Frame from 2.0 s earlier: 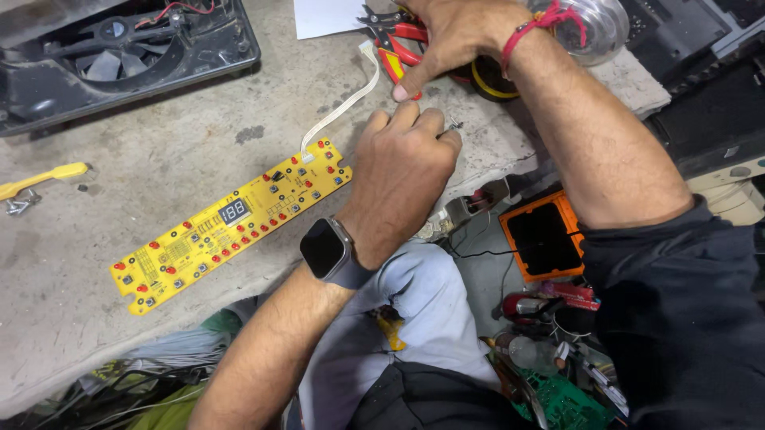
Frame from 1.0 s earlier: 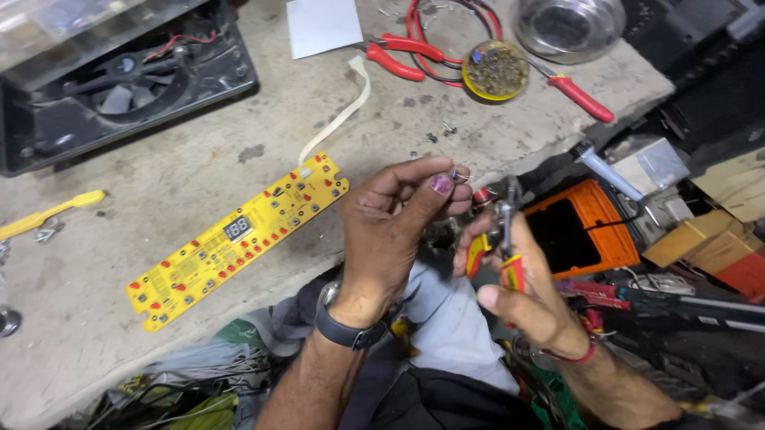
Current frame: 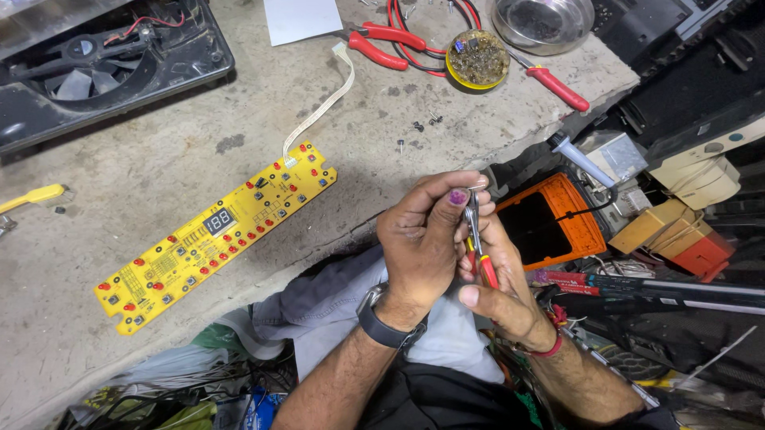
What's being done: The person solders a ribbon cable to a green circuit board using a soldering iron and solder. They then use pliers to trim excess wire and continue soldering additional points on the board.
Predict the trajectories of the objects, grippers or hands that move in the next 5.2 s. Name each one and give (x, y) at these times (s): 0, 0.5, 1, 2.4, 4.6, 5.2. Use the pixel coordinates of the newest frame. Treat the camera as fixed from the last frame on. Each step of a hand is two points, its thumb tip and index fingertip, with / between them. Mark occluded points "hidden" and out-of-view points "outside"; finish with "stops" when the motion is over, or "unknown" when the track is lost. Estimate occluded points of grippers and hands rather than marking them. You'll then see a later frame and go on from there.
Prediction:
red and yellow cutting pliers: (478, 247) (483, 245) (486, 243) (488, 252) outside outside
tiny push-button switch: (471, 190) (477, 188) (478, 185) (490, 197) (406, 181) (444, 204)
left hand: (459, 191)/(474, 179) (466, 188)/(479, 176) (467, 191)/(468, 164) (479, 198)/(488, 186) (397, 187)/(408, 170) (435, 202)/(409, 159)
right hand: (468, 298)/(456, 232) (481, 290)/(464, 233) (484, 287)/(467, 235) (496, 297)/(471, 236) (354, 15)/outside (461, 201)/(445, 190)

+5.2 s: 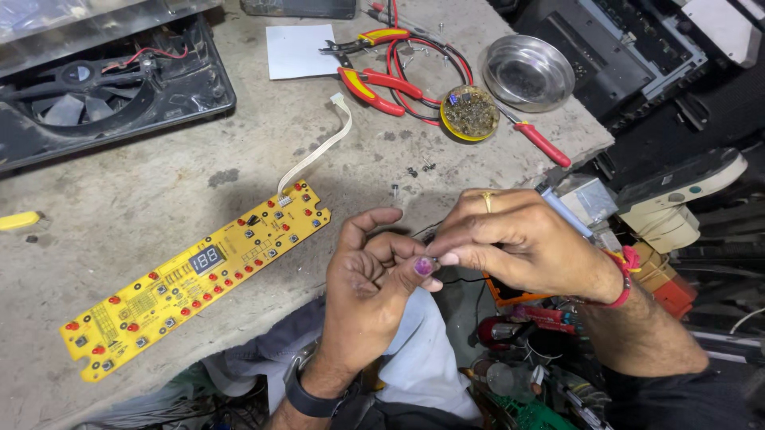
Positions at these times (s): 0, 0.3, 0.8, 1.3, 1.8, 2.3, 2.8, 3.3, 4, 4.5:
yellow and green circuit board with ribbon cable: (201, 277) (201, 277) (201, 277) (201, 277) (193, 266) (182, 269) (172, 279) (167, 287) (174, 276) (199, 260)
tiny push-button switch: (435, 263) (448, 266) (480, 172) (362, 212) (243, 253) (123, 294) (128, 292) (121, 298) (86, 320) (104, 324)
left hand: (426, 259)/(401, 213) (436, 263)/(415, 223) (435, 268)/(437, 234) (189, 352)/(160, 340) (121, 366)/outside (117, 373)/outside (104, 374)/outside (104, 372)/outside (93, 369)/outside (119, 386)/(37, 326)
right hand: (452, 262)/(436, 250) (459, 270)/(450, 255) (481, 178)/(484, 174) (377, 139)/(385, 131) (176, 268)/(188, 257) (124, 296)/(133, 284) (129, 297)/(134, 281) (129, 303)/(125, 291) (166, 330)/(131, 287) (188, 292)/(158, 284)

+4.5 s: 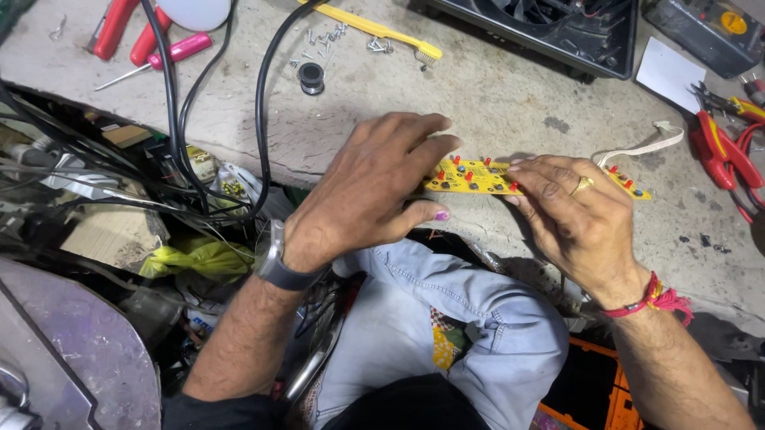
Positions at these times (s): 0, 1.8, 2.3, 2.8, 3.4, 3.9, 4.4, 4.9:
yellow and green circuit board with ribbon cable: (521, 178) (551, 147) stops
grey soldering iron: hidden hidden (720, 318) (609, 236) stops
left hand: (434, 216)/(450, 141) (472, 155)/(476, 154) (478, 153)/(483, 145) (478, 151)/(477, 149) (478, 152)/(472, 146) (478, 151)/(459, 123) (477, 154)/(485, 144) (477, 156)/(479, 144)

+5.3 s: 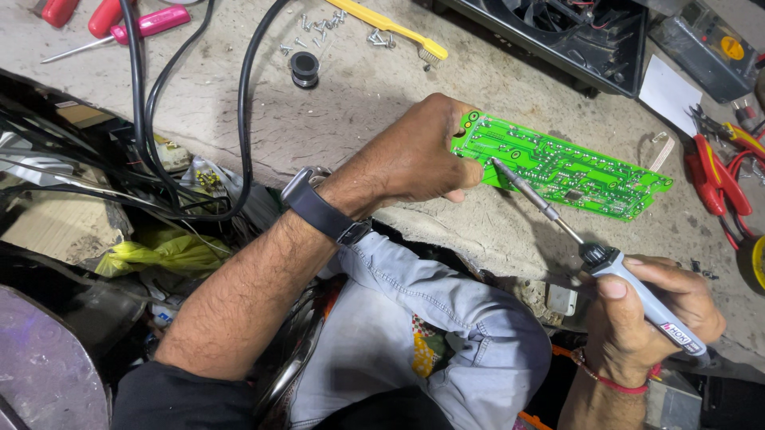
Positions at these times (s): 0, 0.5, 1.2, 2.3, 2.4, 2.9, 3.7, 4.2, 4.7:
grey soldering iron: (604, 262) (602, 263) (600, 263) (593, 271) stops
right hand: (615, 276)/(634, 268) (614, 278)/(634, 271) (610, 278)/(633, 273) (600, 282)/(624, 280) stops

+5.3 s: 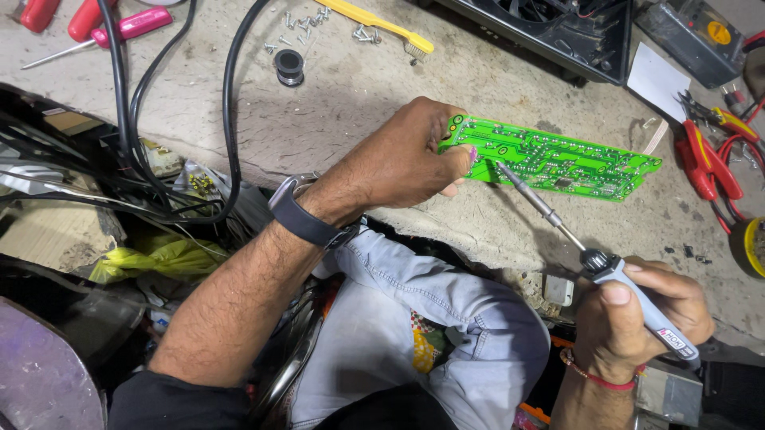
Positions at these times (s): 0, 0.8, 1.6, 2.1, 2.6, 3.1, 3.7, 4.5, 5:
yellow and green circuit board with ribbon cable: (549, 158) (548, 160) (548, 161) (551, 162) (580, 237) (564, 261) (550, 261) (523, 258) (526, 256)
grey soldering iron: (604, 268) (583, 263) (583, 260) (664, 280) (707, 359) (719, 372) (727, 310) (517, 193) (514, 182)
left hand: (474, 154)/(478, 154) (470, 155)/(468, 162) (473, 155)/(466, 162) (478, 155)/(481, 158) (474, 268)/(491, 237) (450, 265)/(485, 248) (456, 270)/(456, 258) (466, 272)/(476, 254) (465, 273)/(472, 254)
right hand: (619, 288)/(633, 278) (592, 276)/(615, 272) (595, 276)/(611, 270) (702, 305)/(674, 304) (718, 390)/(698, 385) (727, 390)/(698, 387) (743, 359)/(713, 323) (497, 254)/(523, 214) (498, 253)/(528, 202)

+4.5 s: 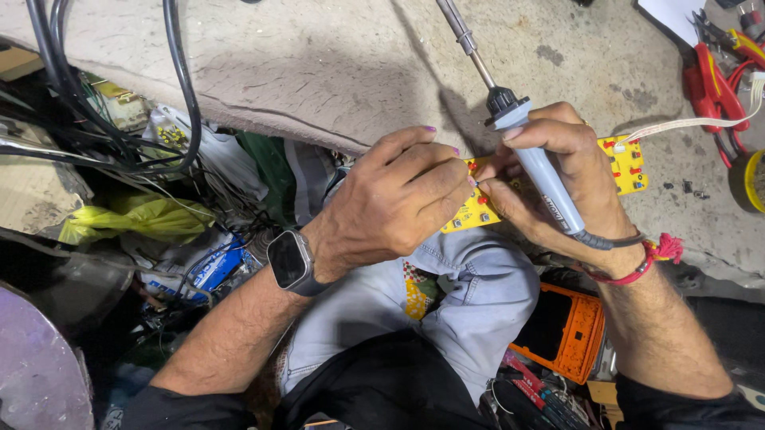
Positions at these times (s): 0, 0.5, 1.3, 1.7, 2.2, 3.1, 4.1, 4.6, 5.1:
yellow and green circuit board with ribbon cable: (514, 183) (518, 181) (577, 127) (563, 97) (560, 94) (558, 94) (548, 93) (550, 97) (556, 95)
grey soldering iron: (509, 113) (507, 102) (734, 228) (597, 226) (576, 209) (576, 210) hidden hidden (618, 220)
left hand: (455, 200)/(465, 180) (454, 202)/(461, 182) (479, 146)/(475, 125) (470, 111)/(465, 104) (465, 105)/(464, 86) (458, 109)/(461, 91) (452, 109)/(448, 96) (463, 113)/(463, 103) (463, 110)/(463, 85)
right hand: (488, 184)/(516, 133) (488, 183)/(522, 120) (726, 282)/(749, 247) (607, 247)/(625, 234) (586, 222)/(600, 216) (585, 227)/(603, 220) outside outside (616, 245)/(638, 226)

